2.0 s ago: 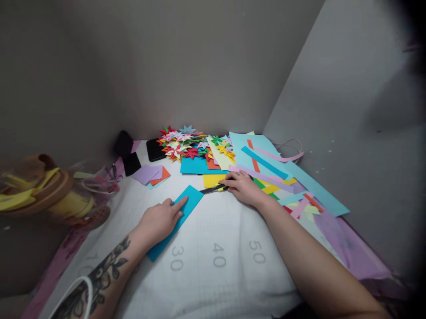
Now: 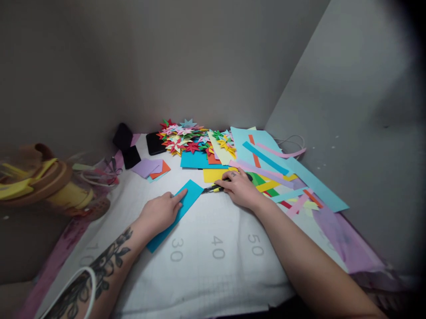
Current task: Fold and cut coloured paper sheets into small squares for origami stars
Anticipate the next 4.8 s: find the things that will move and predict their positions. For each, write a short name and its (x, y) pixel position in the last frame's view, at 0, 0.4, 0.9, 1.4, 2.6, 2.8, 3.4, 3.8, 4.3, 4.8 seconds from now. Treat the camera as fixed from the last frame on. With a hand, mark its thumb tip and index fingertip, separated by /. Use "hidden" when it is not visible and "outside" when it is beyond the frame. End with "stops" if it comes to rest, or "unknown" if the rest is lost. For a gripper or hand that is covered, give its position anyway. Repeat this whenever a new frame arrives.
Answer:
black and yellow utility knife: (225, 184) (225, 188) (224, 192) (219, 196) (211, 205) (211, 205) (209, 208) (210, 210) (204, 215) (201, 220)
left hand: (179, 203)/(185, 190) (180, 203)/(185, 190) (180, 203)/(185, 190) (175, 206)/(186, 200) (172, 210)/(186, 202) (174, 208)/(183, 204) (172, 214)/(186, 206) stops
right hand: (227, 187)/(215, 184) (227, 190)/(214, 188) (224, 194)/(211, 192) (222, 197)/(209, 195) (214, 206)/(202, 205) (215, 207)/(201, 205) (211, 211)/(198, 207) (213, 214)/(199, 210) (209, 218)/(195, 214) (206, 223)/(191, 220)

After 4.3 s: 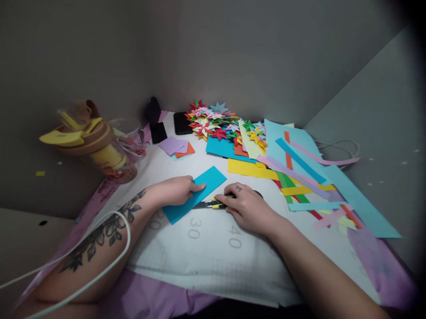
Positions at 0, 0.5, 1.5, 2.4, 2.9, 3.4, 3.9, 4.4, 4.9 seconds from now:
folded blue paper stack: (196, 195) (195, 195) (194, 194) (201, 185) (201, 185) (201, 186) (201, 188) (199, 189) (203, 183)
black and yellow utility knife: (225, 201) (221, 205) (244, 189) (258, 180) (251, 180) (250, 180) (262, 178) (261, 178) (251, 177)
left hand: (192, 194)/(206, 189) (191, 193)/(206, 189) (192, 193)/(205, 189) (210, 190)/(204, 187) (211, 184)/(201, 185) (209, 181)/(200, 186) (208, 181)/(200, 186) (211, 184)/(201, 184) (213, 187)/(201, 184)
right hand: (230, 205)/(216, 199) (226, 209)/(211, 203) (250, 194)/(235, 186) (264, 183)/(252, 175) (256, 184)/(243, 175) (255, 184)/(242, 176) (268, 180)/(257, 172) (265, 180)/(253, 172) (256, 181)/(244, 173)

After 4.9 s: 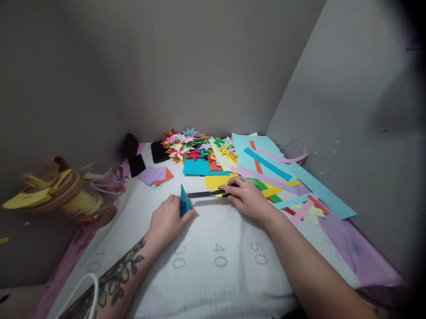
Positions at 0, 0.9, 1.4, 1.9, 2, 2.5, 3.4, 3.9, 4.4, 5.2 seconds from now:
folded blue paper stack: (183, 207) (177, 220) (180, 219) (176, 205) stops
black and yellow utility knife: (224, 192) (237, 182) (237, 181) (239, 183) (239, 188) (241, 192) (235, 191) (231, 192) (241, 192) (237, 193)
left hand: (193, 210)/(182, 209) (178, 217)/(174, 205) (178, 216)/(177, 207) (179, 219)/(185, 212) (183, 218)/(186, 213) (174, 210)/(185, 208) (193, 215)/(185, 205) (194, 214)/(184, 209) (189, 209)/(184, 208) (189, 209)/(185, 207)
right hand: (229, 195)/(218, 189) (242, 186)/(233, 178) (243, 185)/(233, 177) (244, 187)/(234, 179) (244, 190)/(233, 183) (247, 193)/(235, 187) (239, 193)/(228, 187) (236, 194)/(225, 188) (247, 193)/(235, 187) (243, 195)/(231, 189)

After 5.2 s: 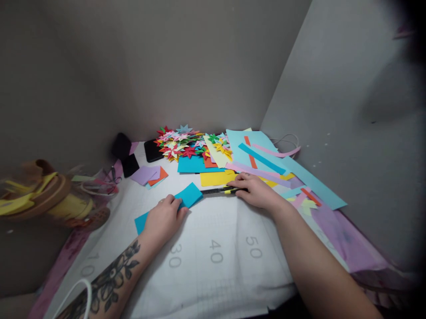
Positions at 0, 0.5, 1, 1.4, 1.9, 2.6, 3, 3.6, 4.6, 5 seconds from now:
black and yellow utility knife: (232, 190) (224, 188) (224, 189) (223, 194) (217, 203) (210, 207) (203, 213) (182, 225) (239, 189) (235, 190)
left hand: (184, 208)/(181, 206) (174, 204)/(184, 195) (175, 204)/(184, 194) (176, 203)/(184, 194) (178, 203)/(186, 198) (166, 210)/(178, 204) (167, 211)/(178, 205) (169, 211)/(178, 207) (181, 210)/(177, 209) (186, 212)/(177, 209)
right hand: (238, 191)/(226, 185) (221, 193)/(211, 188) (222, 194)/(212, 190) (223, 198)/(213, 194) (219, 206)/(208, 202) (213, 210)/(201, 205) (205, 216)/(193, 211) (184, 228)/(173, 222) (247, 190)/(232, 182) (241, 192)/(226, 185)

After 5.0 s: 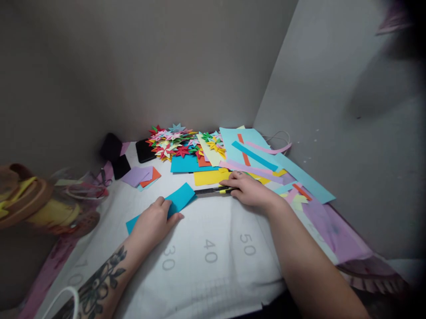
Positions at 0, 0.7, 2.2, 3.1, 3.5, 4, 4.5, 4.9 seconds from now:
left hand: (179, 213)/(170, 210) (172, 206)/(170, 209) (174, 208)/(181, 198) (181, 208)/(179, 201) (178, 206)/(179, 201) (177, 205)/(177, 209) (175, 207)/(182, 189) (180, 206)/(178, 196)

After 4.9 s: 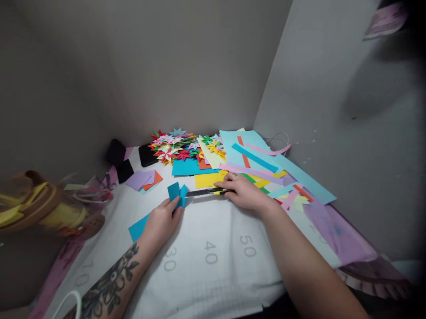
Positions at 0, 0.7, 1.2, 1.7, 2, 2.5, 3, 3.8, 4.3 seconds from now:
folded blue paper stack: (162, 211) (161, 211) (154, 214) (159, 194) (167, 207) (168, 217) (166, 209) (160, 183) (160, 188)
black and yellow utility knife: (222, 191) (236, 176) (238, 180) stops
left hand: (181, 208)/(180, 198) (177, 207)/(179, 198) (175, 206)/(177, 205) (143, 187)/(116, 177) (146, 219)/(136, 210) (149, 228)/(149, 220) (126, 206)/(125, 202) (172, 197)/(171, 177) (172, 191)/(174, 179)
right hand: (227, 193)/(213, 185) (237, 179)/(229, 169) (227, 179)/(222, 169) (193, 209)/(195, 177) (196, 202)/(193, 197) (191, 205)/(186, 198) (198, 199)/(198, 200) (194, 207)/(191, 199) (183, 221)/(189, 183)

